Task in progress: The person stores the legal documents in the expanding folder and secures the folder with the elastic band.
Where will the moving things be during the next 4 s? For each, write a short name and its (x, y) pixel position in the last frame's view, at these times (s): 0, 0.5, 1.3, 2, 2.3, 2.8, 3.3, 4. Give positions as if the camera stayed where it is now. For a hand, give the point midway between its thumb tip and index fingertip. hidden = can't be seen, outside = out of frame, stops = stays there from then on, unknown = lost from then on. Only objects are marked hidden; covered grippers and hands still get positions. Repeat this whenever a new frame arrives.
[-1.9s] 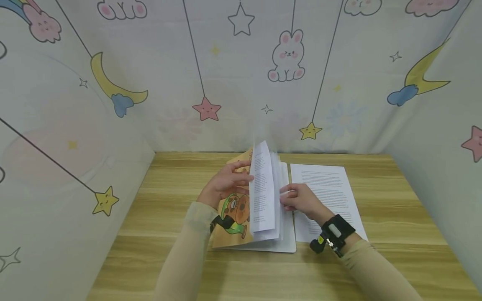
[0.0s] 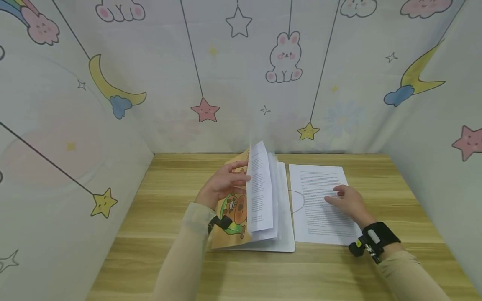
right hand: (324, 195) (337, 200) (337, 202) (338, 202) (338, 202) (338, 201) (342, 196) (347, 198)

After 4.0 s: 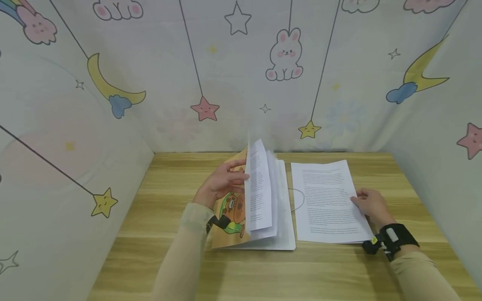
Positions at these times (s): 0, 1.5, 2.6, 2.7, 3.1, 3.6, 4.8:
stack of printed white documents: (328, 200) (341, 197) (336, 184) (336, 183) (326, 183) (321, 184) (329, 184)
right hand: (348, 197) (363, 197) (358, 184) (357, 183) (347, 182) (342, 183) (350, 185)

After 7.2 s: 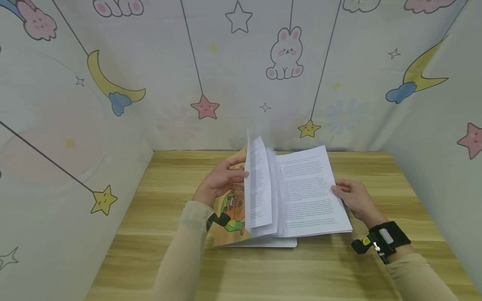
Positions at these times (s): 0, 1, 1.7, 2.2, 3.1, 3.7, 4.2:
stack of printed white documents: (306, 192) (305, 194) (306, 196) (308, 188) (297, 192) (294, 192) (288, 195)
right hand: (326, 184) (324, 184) (325, 188) (327, 184) (317, 186) (314, 186) (307, 187)

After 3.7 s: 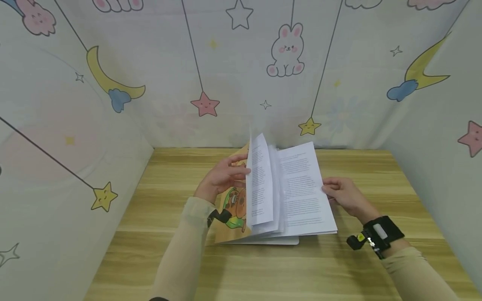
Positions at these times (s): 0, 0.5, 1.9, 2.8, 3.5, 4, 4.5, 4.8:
stack of printed white documents: (294, 190) (288, 193) (285, 192) (282, 192) stops
right hand: (314, 184) (307, 185) (297, 187) (290, 187) (284, 187) (283, 187) stops

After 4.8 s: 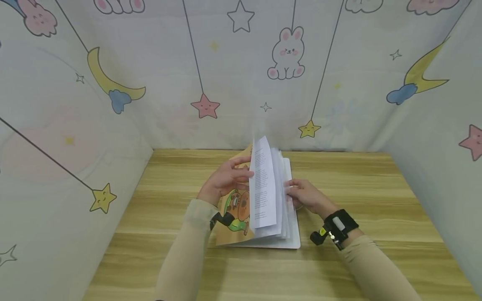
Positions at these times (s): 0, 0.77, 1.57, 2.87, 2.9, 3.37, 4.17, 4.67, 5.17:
left hand: (250, 166) (251, 166) (261, 169) (277, 180) (277, 180) (269, 178) (253, 197) stops
right hand: (280, 187) (282, 190) (287, 191) (303, 195) (303, 195) (304, 194) (302, 194) (291, 192) (282, 191)

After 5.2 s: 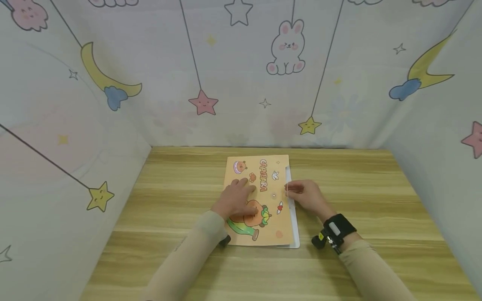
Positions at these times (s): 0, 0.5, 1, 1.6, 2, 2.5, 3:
right hand: (281, 189) (274, 192) (272, 196) stops

